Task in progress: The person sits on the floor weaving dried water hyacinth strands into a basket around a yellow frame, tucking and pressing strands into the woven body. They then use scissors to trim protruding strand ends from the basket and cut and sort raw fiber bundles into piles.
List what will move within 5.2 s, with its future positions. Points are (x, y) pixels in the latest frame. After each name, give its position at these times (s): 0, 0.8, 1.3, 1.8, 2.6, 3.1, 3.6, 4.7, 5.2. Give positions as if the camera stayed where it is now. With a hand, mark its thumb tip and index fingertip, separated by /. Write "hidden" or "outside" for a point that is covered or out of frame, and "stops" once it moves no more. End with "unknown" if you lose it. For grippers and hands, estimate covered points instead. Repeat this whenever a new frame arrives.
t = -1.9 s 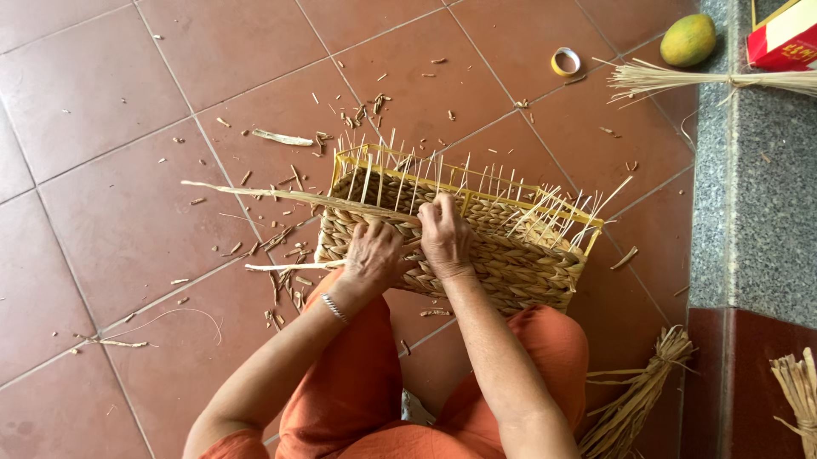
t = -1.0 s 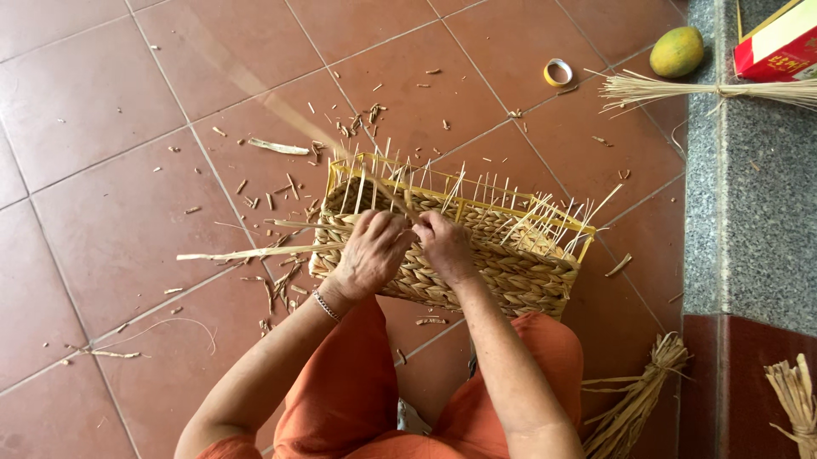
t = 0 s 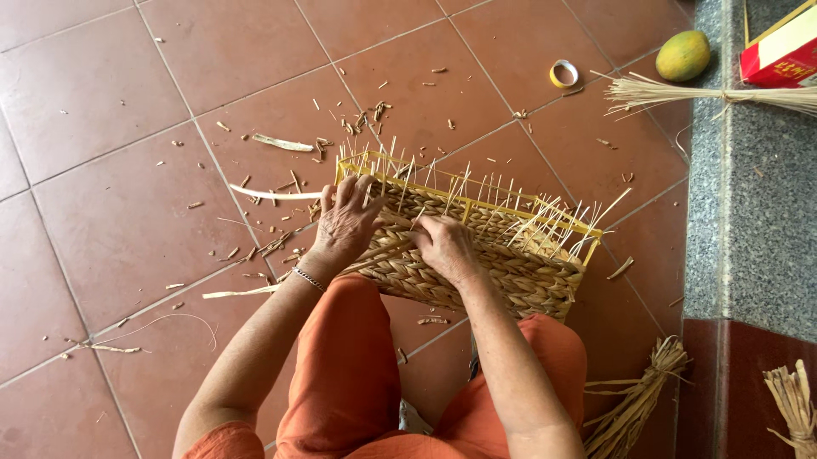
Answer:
woven basket with yellow frame: (460, 240) (452, 243) (513, 265) (529, 278) stops
left hand: (380, 224)/(382, 198) (361, 225)/(350, 217) (420, 240)/(413, 232) (429, 262)/(421, 257) (431, 252)/(414, 250) (418, 258)/(424, 237) (428, 257)/(431, 258) (456, 270)/(464, 264) (407, 258)/(407, 262)
right hand: (415, 233)/(417, 230) (586, 271)/(595, 266) (619, 284)/(648, 271) (535, 278)/(530, 274) (506, 259)/(508, 262) (485, 248)/(490, 243) (481, 267)/(476, 258) (474, 258)/(474, 254) (472, 246)/(478, 247)

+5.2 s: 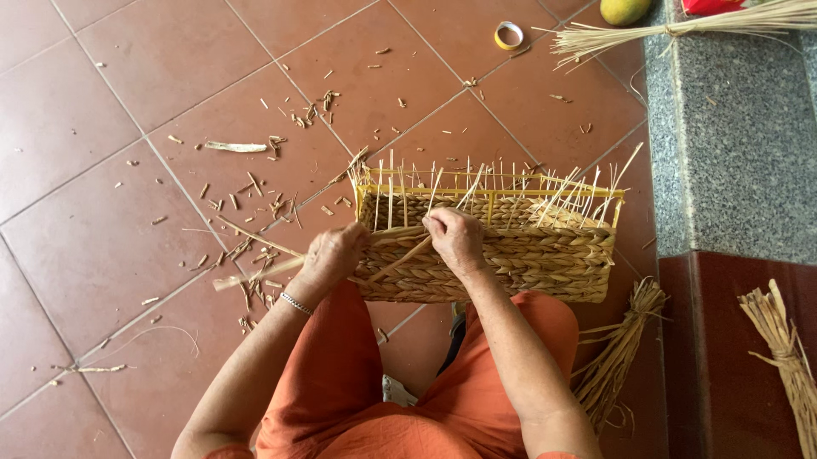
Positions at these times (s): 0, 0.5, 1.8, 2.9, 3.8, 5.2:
woven basket with yellow frame: (485, 241) (487, 240) (486, 239) (427, 231) (402, 219) (491, 239)
tied bundle of dried hyacinth: (620, 349) (620, 349) (620, 349) (620, 349) (614, 348) (629, 312)
left hand: (363, 237)/(364, 241) (386, 245)/(390, 233) (380, 241)/(376, 206) (329, 220)/(313, 221) (328, 208)/(323, 193) (592, 324)/(589, 317)
right hand: (424, 215)/(430, 215) (420, 231)/(414, 221) (413, 228)/(412, 227) (624, 319)/(627, 317) (598, 367)/(601, 363) (572, 392)/(586, 370)

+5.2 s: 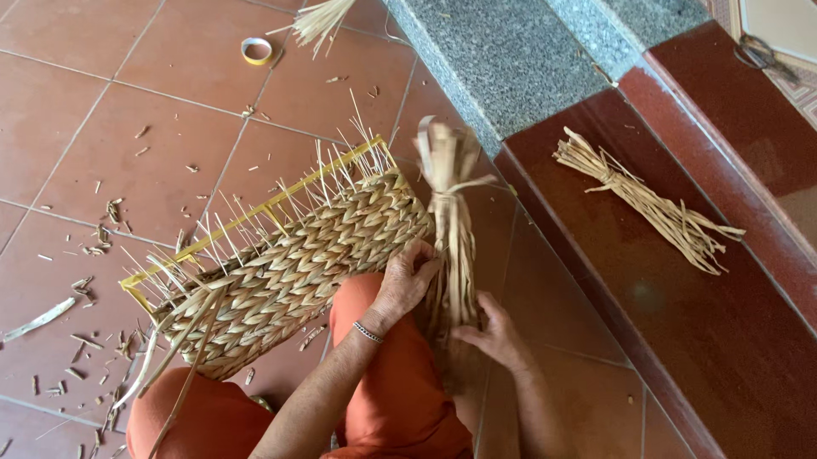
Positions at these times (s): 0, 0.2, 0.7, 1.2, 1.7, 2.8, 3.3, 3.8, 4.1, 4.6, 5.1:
woven basket with yellow frame: (283, 265) (283, 265) (283, 265) (283, 265) (283, 265) (283, 265) (283, 265) (283, 265) (299, 251) (304, 247) (306, 245)
tied bundle of dried hyacinth: (452, 236) (470, 248) (470, 260) (469, 263) (466, 263) (539, 252) (656, 231) (534, 227) stops
single dried hyacinth strand: hidden hidden hidden hidden hidden (437, 265) (217, 281) (172, 314) (146, 333) (137, 343) (162, 339)
left hand: (438, 263)/(433, 258) (445, 278)/(443, 272) (452, 280)/(443, 266) (446, 284)/(442, 280) (455, 271)/(450, 262) (421, 305)/(431, 292) (110, 272)/(107, 268) unknown
right hand: (462, 327)/(467, 298) (500, 280)/(502, 258) (478, 254)/(478, 238) (484, 244)/(477, 236) (468, 250)/(460, 238) (544, 221)/(542, 222) (638, 163)/(667, 143) (395, 226)/(394, 216) (252, 273)/(246, 267) (230, 274)/(229, 271) (238, 285)/(233, 282)

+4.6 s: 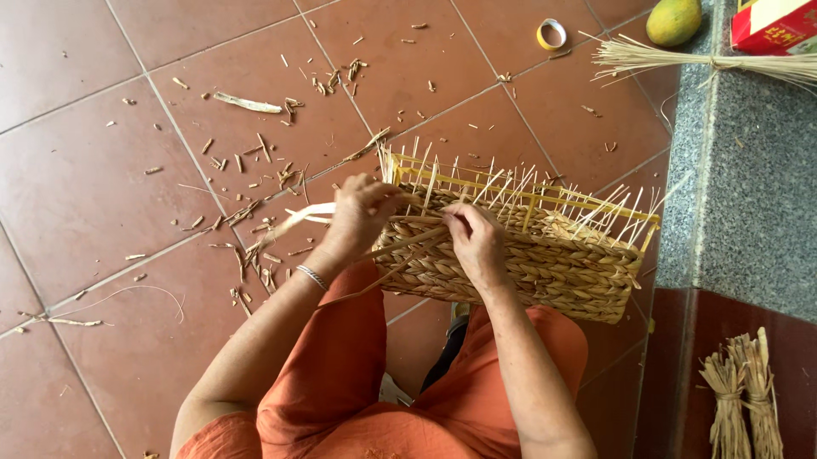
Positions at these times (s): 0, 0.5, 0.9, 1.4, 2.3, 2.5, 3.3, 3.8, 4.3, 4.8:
single dried hyacinth strand: (347, 208) (364, 220) (343, 214) (337, 216) (315, 249) (302, 252) (301, 254) (275, 148) (372, 95) (322, 186)
left hand: (400, 201)/(398, 198) (435, 221)/(434, 208) (439, 234)/(436, 221) (373, 231)/(386, 216) (418, 224)/(418, 222) (400, 221)/(403, 201) (380, 246)/(374, 224) (377, 217)/(388, 204) (405, 190)/(406, 189) (386, 215)/(387, 187)
right hand: (446, 216)/(448, 213) (453, 233)/(455, 230) (445, 207)/(451, 200) (432, 219)/(429, 212) (429, 209)/(428, 204) (425, 212)/(424, 209) (420, 203)/(426, 189) (412, 214)/(412, 209) (424, 211)/(419, 202) (410, 213)/(409, 210)

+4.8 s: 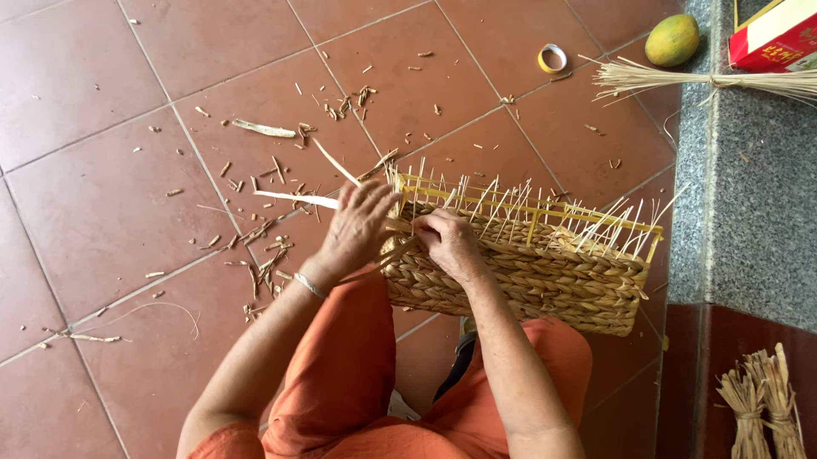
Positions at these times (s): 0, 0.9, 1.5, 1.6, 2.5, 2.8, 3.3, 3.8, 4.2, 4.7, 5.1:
single dried hyacinth strand: (334, 204) (319, 223) (322, 237) (318, 240) (349, 267) (357, 260) (357, 258) (324, 267) (315, 271) (315, 193) (329, 157)
left hand: (395, 231)/(396, 204) (382, 236)/(377, 220) (377, 222)/(388, 212) (380, 224)/(398, 205) (401, 205)/(406, 196) (382, 205)/(389, 193) (363, 190)/(361, 202) (374, 197)/(389, 199) (399, 243)/(382, 223) (388, 219)/(380, 212) (397, 219)/(390, 215)
right hand: (418, 229)/(417, 226) (409, 214)/(418, 205) (405, 227)/(406, 220) (408, 220)/(407, 219) (406, 224)/(406, 215) (415, 222)/(413, 208) (406, 224)/(409, 212) (397, 231)/(399, 218) (402, 220)/(403, 215) stops

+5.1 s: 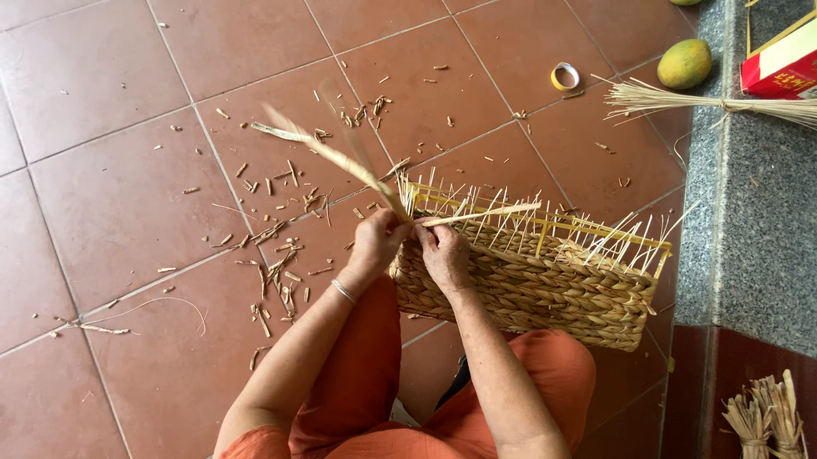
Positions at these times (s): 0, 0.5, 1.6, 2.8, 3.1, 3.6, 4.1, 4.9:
woven basket with yellow frame: (526, 270) (528, 269) (526, 269) (512, 269) (516, 267) (502, 255) (506, 239) (529, 223)
single dried hyacinth strand: (345, 163) (363, 147) (388, 162) hidden hidden hidden hidden hidden
black scissors: hidden hidden hidden (591, 377) (591, 377) (591, 377) (547, 356) (536, 335)
left hand: (408, 227)/(401, 223) (405, 217)/(397, 205) (418, 230)/(415, 217) (399, 228)/(401, 216) (396, 226)/(399, 216) (399, 211)/(395, 207) (399, 195)/(393, 185) (416, 229)/(410, 198)
right hand: (417, 224)/(417, 221) (414, 232)/(414, 227) (427, 219)/(435, 208) (443, 229)/(432, 240) (443, 255)/(444, 245) (687, 318)/(678, 311) (528, 351)/(539, 342) (528, 356)/(541, 344)

